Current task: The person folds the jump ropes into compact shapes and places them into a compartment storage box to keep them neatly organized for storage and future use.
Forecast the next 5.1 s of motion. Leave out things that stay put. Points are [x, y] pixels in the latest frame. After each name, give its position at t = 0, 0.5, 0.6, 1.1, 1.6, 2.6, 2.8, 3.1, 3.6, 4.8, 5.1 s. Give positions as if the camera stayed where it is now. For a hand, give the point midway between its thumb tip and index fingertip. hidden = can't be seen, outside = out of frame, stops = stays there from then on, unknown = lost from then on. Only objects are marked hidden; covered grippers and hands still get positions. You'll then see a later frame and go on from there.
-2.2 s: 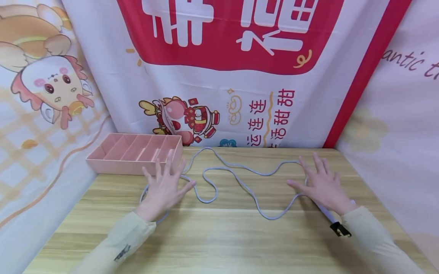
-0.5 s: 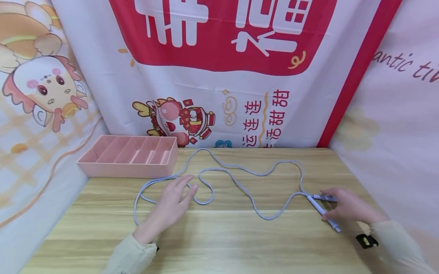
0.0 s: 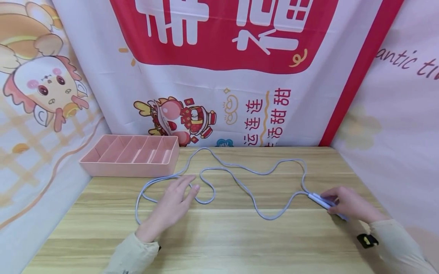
light blue jump rope: [237, 180] [235, 179] [235, 179] [235, 180] [235, 180] [235, 180] [235, 180] [234, 180] [233, 181] [258, 191] [254, 192]
left hand: [195, 180] [193, 181] [193, 182] [194, 183] [194, 183] [194, 184] [194, 185] [194, 184] [196, 184] [249, 187] [249, 188]
right hand: [319, 204] [320, 205] [319, 206] [319, 208] [319, 207] [319, 211] [319, 210] [315, 208] [308, 198] [268, 198] [262, 199]

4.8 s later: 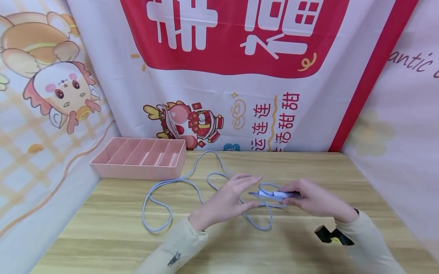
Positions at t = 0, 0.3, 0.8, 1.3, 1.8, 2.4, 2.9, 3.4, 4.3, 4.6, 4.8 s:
light blue jump rope: [266, 195] [263, 196] [257, 196] [256, 190] [256, 185] [257, 180] [257, 176] [251, 167] stops
left hand: [257, 191] [256, 192] [253, 194] [250, 191] [247, 188] [244, 184] [243, 184] [245, 180] [249, 182] [249, 183] [249, 186]
right hand: [276, 203] [270, 204] [269, 204] [270, 195] [271, 192] [273, 189] [274, 186] [276, 179] [283, 167] stops

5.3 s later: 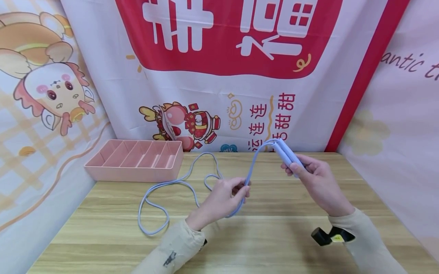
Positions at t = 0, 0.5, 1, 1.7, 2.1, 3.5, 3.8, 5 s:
light blue jump rope: [250, 170] [252, 170] [243, 168] [243, 169] [245, 170] [252, 181] [254, 181] [260, 179]
left hand: [247, 188] [249, 191] [245, 183] [248, 185] [249, 185] [255, 195] [255, 199] [254, 191]
right hand: [283, 160] [289, 156] [274, 166] [262, 182] [260, 184] [253, 192] stops

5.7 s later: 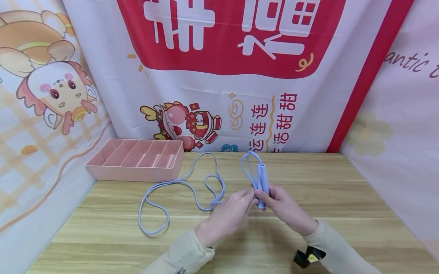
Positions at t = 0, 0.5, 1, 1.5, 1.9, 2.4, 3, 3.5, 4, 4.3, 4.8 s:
light blue jump rope: [258, 181] [259, 181] [267, 178] [272, 175] [276, 172] [281, 169] [283, 168] [279, 169] [275, 171] [272, 175] [265, 183]
left hand: [255, 198] [254, 196] [258, 196] [253, 202] [253, 200] [253, 200] [249, 197] [240, 194] [236, 192] [234, 187] [235, 182]
right hand: [250, 191] [252, 194] [259, 186] [264, 181] [269, 176] [273, 172] [273, 172] [272, 176] [267, 184] [266, 187] [262, 196]

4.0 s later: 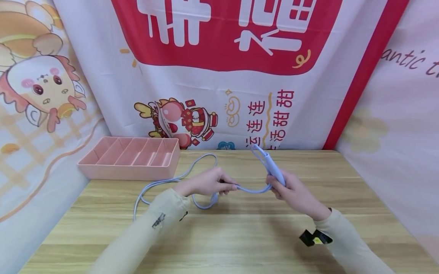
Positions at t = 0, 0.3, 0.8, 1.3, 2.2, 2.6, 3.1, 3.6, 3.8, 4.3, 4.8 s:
light blue jump rope: [272, 169] [269, 173] [262, 181] [253, 195] [268, 195] [270, 190] [269, 189] [269, 186] [269, 187] [267, 185] [264, 178]
left hand: [233, 191] [231, 185] [232, 181] [242, 177] [259, 192] [262, 183] [261, 182] [261, 182] [259, 181] [257, 182] [255, 182]
right hand: [263, 182] [263, 185] [259, 195] [258, 205] [258, 199] [257, 188] [255, 191] [255, 188] [256, 191] [257, 191] [259, 187]

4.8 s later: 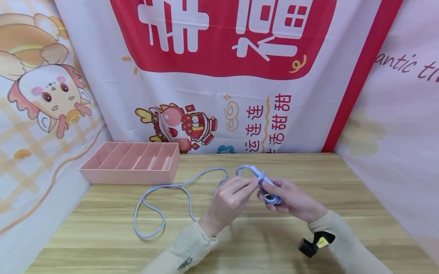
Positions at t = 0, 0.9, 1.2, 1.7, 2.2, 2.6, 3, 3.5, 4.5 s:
light blue jump rope: [262, 180] [264, 179] [265, 178] [263, 177] [265, 178] [262, 175] [261, 178] [259, 192] [257, 195]
left hand: [254, 183] [256, 189] [258, 190] [258, 192] [259, 194] [259, 193] [249, 197] [244, 191] [244, 186]
right hand: [257, 188] [258, 185] [259, 186] [261, 186] [260, 185] [262, 181] [263, 184] [266, 199] [263, 202]

